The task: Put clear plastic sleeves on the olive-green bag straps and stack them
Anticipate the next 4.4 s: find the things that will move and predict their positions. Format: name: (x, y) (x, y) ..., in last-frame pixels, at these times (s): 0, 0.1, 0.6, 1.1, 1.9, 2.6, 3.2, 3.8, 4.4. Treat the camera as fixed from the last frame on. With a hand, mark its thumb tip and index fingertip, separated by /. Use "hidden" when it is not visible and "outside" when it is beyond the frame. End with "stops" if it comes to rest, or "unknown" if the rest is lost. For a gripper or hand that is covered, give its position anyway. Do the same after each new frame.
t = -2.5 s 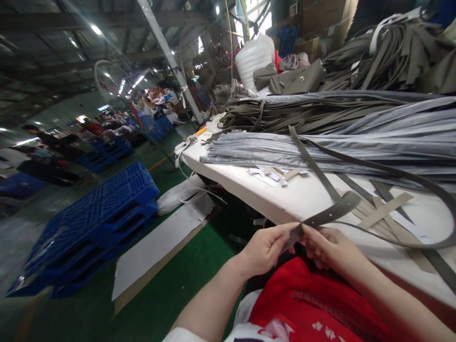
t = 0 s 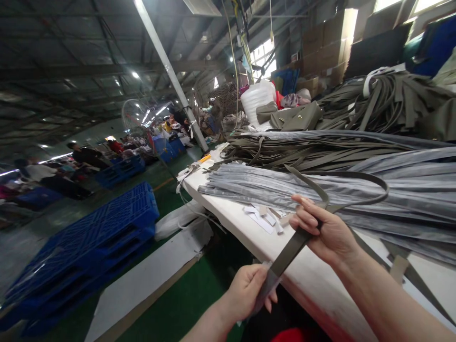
olive-green bag strap: (303, 236) (299, 239) (291, 237) (286, 237) (299, 241) (299, 234) (299, 219) (299, 217) (309, 215)
clear plastic sleeve: (266, 288) (271, 284) (258, 278) (252, 287) (274, 281) (274, 277) (266, 283) (268, 276) (269, 281)
left hand: (267, 266)/(274, 290) (274, 257)/(283, 285) (257, 263)/(260, 291) (251, 267)/(260, 295) (273, 260)/(285, 289) (271, 260)/(279, 283) (265, 258)/(276, 283) (266, 253)/(277, 277) (267, 261)/(278, 286)
right hand: (300, 199)/(294, 198) (293, 204)/(284, 206) (297, 202)/(292, 201) (290, 217)/(278, 213) (301, 204)/(296, 201) (308, 197)/(311, 198) (275, 216)/(262, 228) (285, 207)/(271, 214) (291, 207)/(279, 207)

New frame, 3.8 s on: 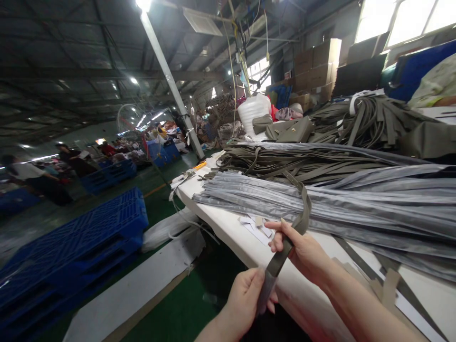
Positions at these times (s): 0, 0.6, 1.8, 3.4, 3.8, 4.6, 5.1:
olive-green bag strap: (296, 230) (306, 228) (321, 215) (284, 240) (270, 259) (285, 257) (294, 250)
clear plastic sleeve: (265, 293) (266, 298) (295, 241) outside (257, 271) (259, 293) (260, 291)
left hand: (264, 268)/(274, 293) (265, 276)/(275, 304) (296, 223)/(300, 249) (144, 341)/(141, 330) (277, 280)/(278, 247) (279, 237)/(300, 264) (284, 241)/(299, 259)
right hand: (282, 219)/(268, 227) (289, 220)/(277, 219) (297, 212)/(277, 223) (271, 232)/(265, 252) (263, 248)/(254, 253) (285, 229)/(267, 238) (305, 208)/(306, 234)

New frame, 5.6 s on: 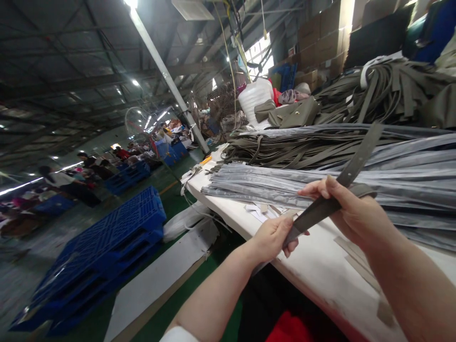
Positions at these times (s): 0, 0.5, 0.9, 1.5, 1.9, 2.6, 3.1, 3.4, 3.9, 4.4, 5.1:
olive-green bag strap: (305, 220) (310, 216) (319, 221) (324, 207) (308, 209) (311, 205) (313, 210) (316, 210) (324, 208) (352, 214) (283, 197)
clear plastic sleeve: (262, 266) (272, 263) (273, 266) (277, 256) (269, 256) (273, 250) (270, 253) (272, 251) (274, 253) (284, 253) (255, 233)
left hand: (293, 216)/(308, 237) (303, 202)/(314, 222) (310, 213)/(322, 239) (323, 193)/(332, 219) (307, 191)/(314, 216) (306, 192)/(317, 216) (311, 194)/(325, 219) (318, 187)/(334, 215) (332, 177)/(344, 213) (365, 185)/(380, 224) (317, 118)/(339, 160)
right hand: (323, 178)/(326, 200) (315, 185)/(311, 203) (347, 169)/(336, 184) (342, 176)/(317, 176) (322, 181)/(318, 207) (328, 178)/(330, 192) (347, 169)/(341, 170) (346, 172)/(342, 180) (338, 186)/(347, 211) (424, 153)/(364, 174) (347, 25)/(339, 47)

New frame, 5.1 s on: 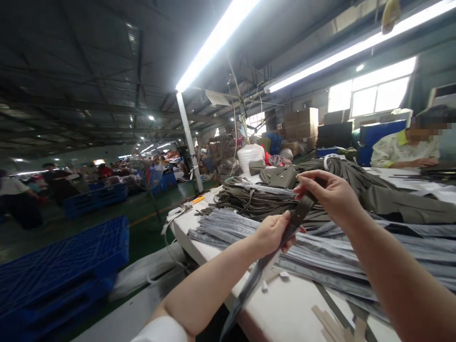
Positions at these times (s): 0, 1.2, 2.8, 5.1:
olive-green bag strap: (271, 256) (241, 241) (239, 244) (312, 269)
clear plastic sleeve: (249, 285) (235, 267) (234, 266) (312, 269)
left hand: (290, 210)/(304, 235) (259, 169)/(276, 191) (255, 127)/(269, 150) unknown
right hand: (299, 178)/(299, 178) (251, 154)/(258, 154) (244, 132)/(250, 149) outside

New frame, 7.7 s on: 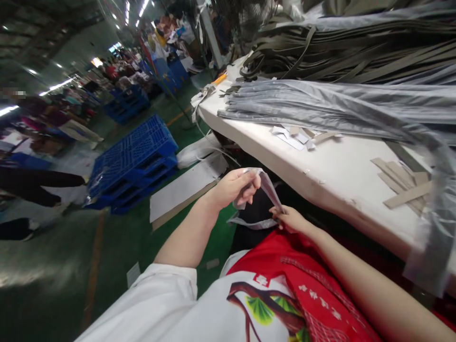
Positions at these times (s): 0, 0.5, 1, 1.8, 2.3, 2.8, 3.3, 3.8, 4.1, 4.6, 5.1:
olive-green bag strap: (267, 185) (287, 197) (286, 217) (298, 209) (351, 224) (324, 232) (298, 209) (296, 208) (323, 226) (311, 189) (305, 164)
clear plastic sleeve: (267, 185) (287, 197) (286, 217) (298, 209) (351, 224) (324, 232) (298, 209) (296, 208) (323, 226) (311, 189) (305, 164)
left hand: (259, 171)/(258, 186) (277, 204)/(269, 215) (275, 224)/(266, 231) (293, 184)/(295, 198) unknown

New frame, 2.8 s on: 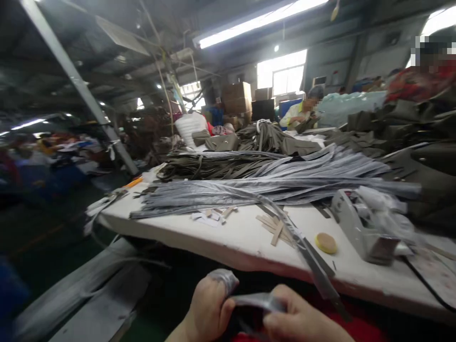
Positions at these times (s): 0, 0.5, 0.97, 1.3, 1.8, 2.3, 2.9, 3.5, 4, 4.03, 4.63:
olive-green bag strap: (242, 296) (217, 288) (224, 287) (244, 291) (225, 261) (210, 244) (248, 297) outside outside outside outside
clear plastic sleeve: (242, 296) (217, 288) (224, 287) (244, 291) (225, 261) (210, 244) (248, 297) outside outside outside outside
left hand: (235, 300)/(240, 291) (216, 302)/(222, 268) unknown
right hand: (255, 316)/(260, 334) outside (233, 341)/(223, 339) (271, 292)/(271, 307) (237, 305)/(234, 301) (236, 309)/(241, 330) (264, 291)/(269, 302) outside (425, 267)/(422, 270) (439, 261)/(436, 261) unknown

